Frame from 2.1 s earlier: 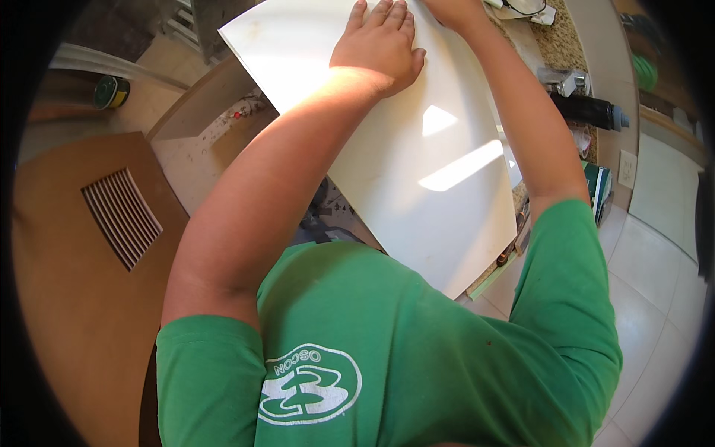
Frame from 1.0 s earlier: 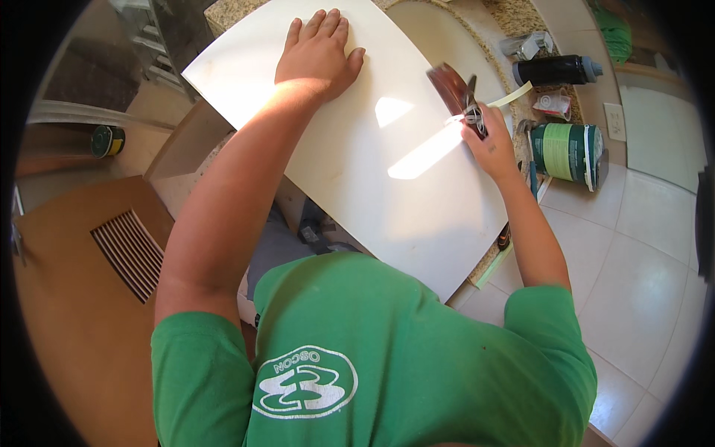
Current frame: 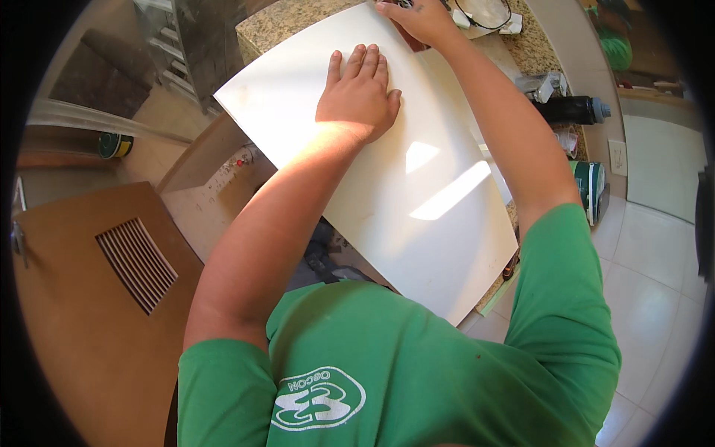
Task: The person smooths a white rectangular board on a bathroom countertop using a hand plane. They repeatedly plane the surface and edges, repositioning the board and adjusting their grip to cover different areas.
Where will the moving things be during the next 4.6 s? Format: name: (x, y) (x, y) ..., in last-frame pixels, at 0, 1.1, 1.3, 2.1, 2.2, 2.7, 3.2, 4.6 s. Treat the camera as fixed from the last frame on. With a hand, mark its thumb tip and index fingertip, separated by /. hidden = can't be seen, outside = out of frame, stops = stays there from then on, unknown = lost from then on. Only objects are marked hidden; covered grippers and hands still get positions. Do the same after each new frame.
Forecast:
wooden hand plane: (407, 18) (404, 33) (403, 37) (424, 57) (430, 63) (457, 105) (491, 168) (511, 228)
bunch of curly white shavings: hidden hidden hidden (426, 50) (431, 60) (467, 116) (501, 185) (516, 243)
left hand: (394, 89)/(379, 54) (395, 88)/(381, 53) (396, 87)/(381, 51) (396, 86)/(376, 51) (394, 85)/(375, 50) (389, 85)/(371, 50) (384, 83)/(374, 46) (380, 85)/(369, 50)
right hand: (382, 7)/(389, 1) outside (361, 5)/outside (413, 62)/(424, 49) (421, 73)/(431, 60) (455, 126)/(467, 107) (489, 192)/(503, 172) (506, 245)/(523, 227)

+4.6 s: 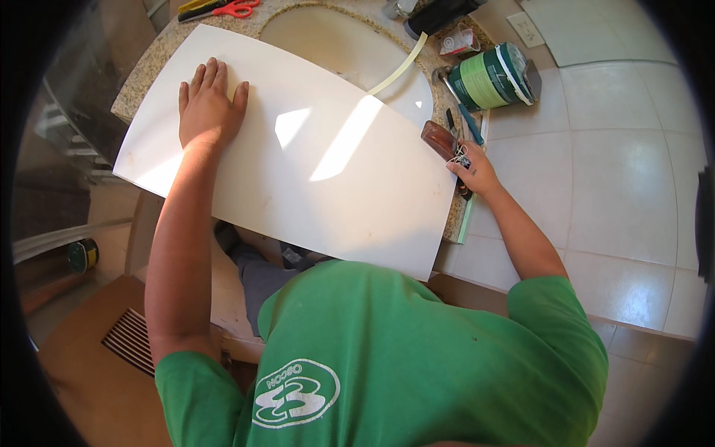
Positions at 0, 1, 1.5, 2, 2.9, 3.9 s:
wooden hand plane: (447, 148) (573, 105) (601, 130) (634, 165) (410, 150) (298, 175)
bunch of curly white shavings: (459, 159) (580, 121) hidden hidden (439, 151) (477, 186)
left hand: (239, 86)/(218, 63) (232, 86)/(211, 64) (228, 87)/(208, 66) (230, 87)/(212, 66) (427, 195)/(400, 154) (296, 202)/(310, 171)
right hand: (450, 165)/(459, 140) (570, 108)/(570, 97) unknown

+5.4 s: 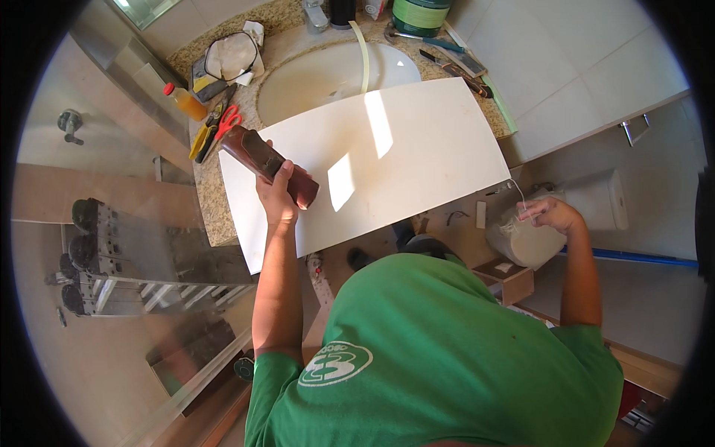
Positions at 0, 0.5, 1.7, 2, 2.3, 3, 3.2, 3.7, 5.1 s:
wooden hand plane: (268, 164) (263, 165) (263, 167) (286, 134) (341, 81) (310, 84) (266, 115) (246, 133) (284, 118)
left hand: (290, 164)/(273, 146) (285, 161)/(266, 147) (278, 160)/(272, 158) (278, 139)/(284, 130) (304, 122)/(280, 117) (258, 160)/(229, 162) stops
right hand: (532, 219)/(524, 216) (425, 124)/(424, 100) (312, 171)/(299, 149) (315, 165)/(296, 150) (349, 109)/(339, 100) (330, 100)/(333, 88) (287, 124)/(291, 109) (266, 140)/(270, 125) (308, 124)/(309, 110)

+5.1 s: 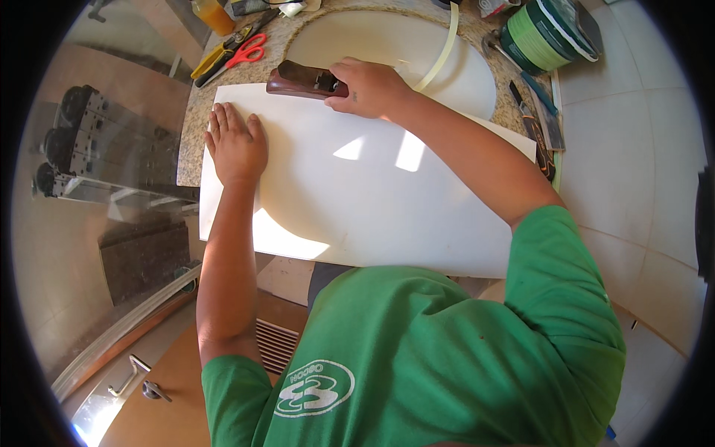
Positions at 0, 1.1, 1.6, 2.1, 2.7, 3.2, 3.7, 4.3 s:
wooden hand plane: (307, 82) (420, 97) (466, 109) (482, 115) (544, 107) (542, 184) (536, 201) (535, 230)
white rectangular board: (360, 179) (360, 179) (360, 179) (360, 179) (360, 179) (360, 179) (375, 170) (375, 185)
right hand: (332, 103)/(342, 84) (441, 124)/(442, 91) (483, 137)/(486, 107) (500, 141)/(500, 110) (547, 123)/(550, 110) (543, 193)/(533, 182) (537, 211)/(524, 200) (538, 239)/(527, 225)

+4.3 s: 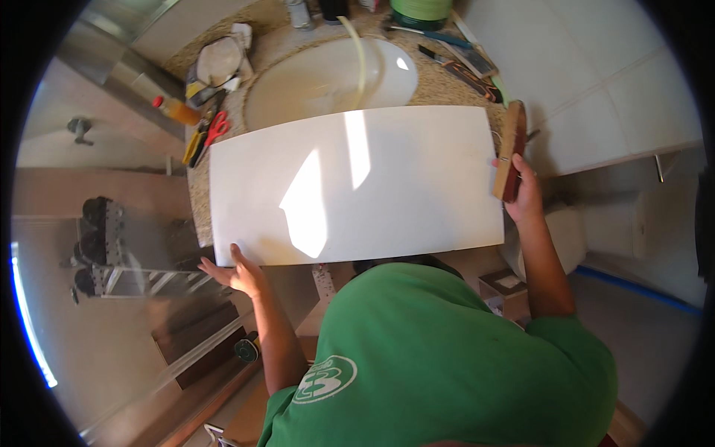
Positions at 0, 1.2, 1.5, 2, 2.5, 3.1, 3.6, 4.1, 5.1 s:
wooden hand plane: (511, 151) (489, 179) (478, 191) (514, 201) (502, 181) (464, 184) (457, 189) (368, 187) (453, 134)
white rectangular board: (355, 186) (343, 187) (347, 194) (348, 185) (387, 202) (387, 202) (379, 201) (368, 200) (364, 205)
left hand: (229, 246)/(200, 258) (238, 216)/(247, 232) (232, 212)/(240, 231) (235, 216)/(222, 223) (506, 233)/(479, 202) (487, 224)/(476, 215) (471, 228)/(465, 220) (397, 220)/(389, 214) (443, 185)/(427, 164)
right hand: (516, 157)/(502, 152) (490, 182)/(480, 184) (479, 194)/(467, 195) (530, 203)/(499, 199) (524, 194)/(495, 192) (526, 229)/(529, 226) (467, 180)/(461, 183) (456, 189)/(448, 194) (451, 152)/(446, 154)

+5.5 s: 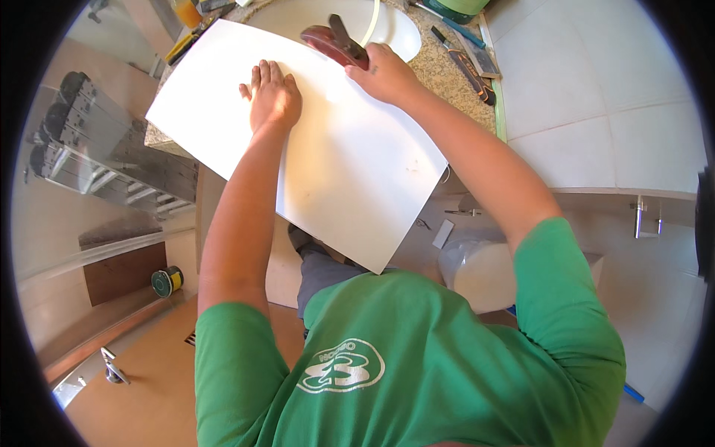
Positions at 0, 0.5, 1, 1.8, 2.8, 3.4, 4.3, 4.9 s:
wooden hand plane: (336, 46) hidden hidden (428, 115) (405, 96) (392, 95) (436, 129) (489, 198)
left hand: (286, 77)/(269, 62) (284, 75)/(266, 62) (283, 73)/(264, 61) (281, 72)/(264, 56) (281, 74)/(266, 57) (284, 71)/(266, 59) (279, 73)/(263, 55) (296, 77)/(290, 56)
right hand: (349, 73)/(367, 59) (351, 73)/(364, 57) (363, 85)/(379, 68) (437, 144)/(447, 122) (415, 125)/(426, 106) (385, 101)/(391, 80) (447, 157)/(456, 128) (483, 220)/(488, 205)

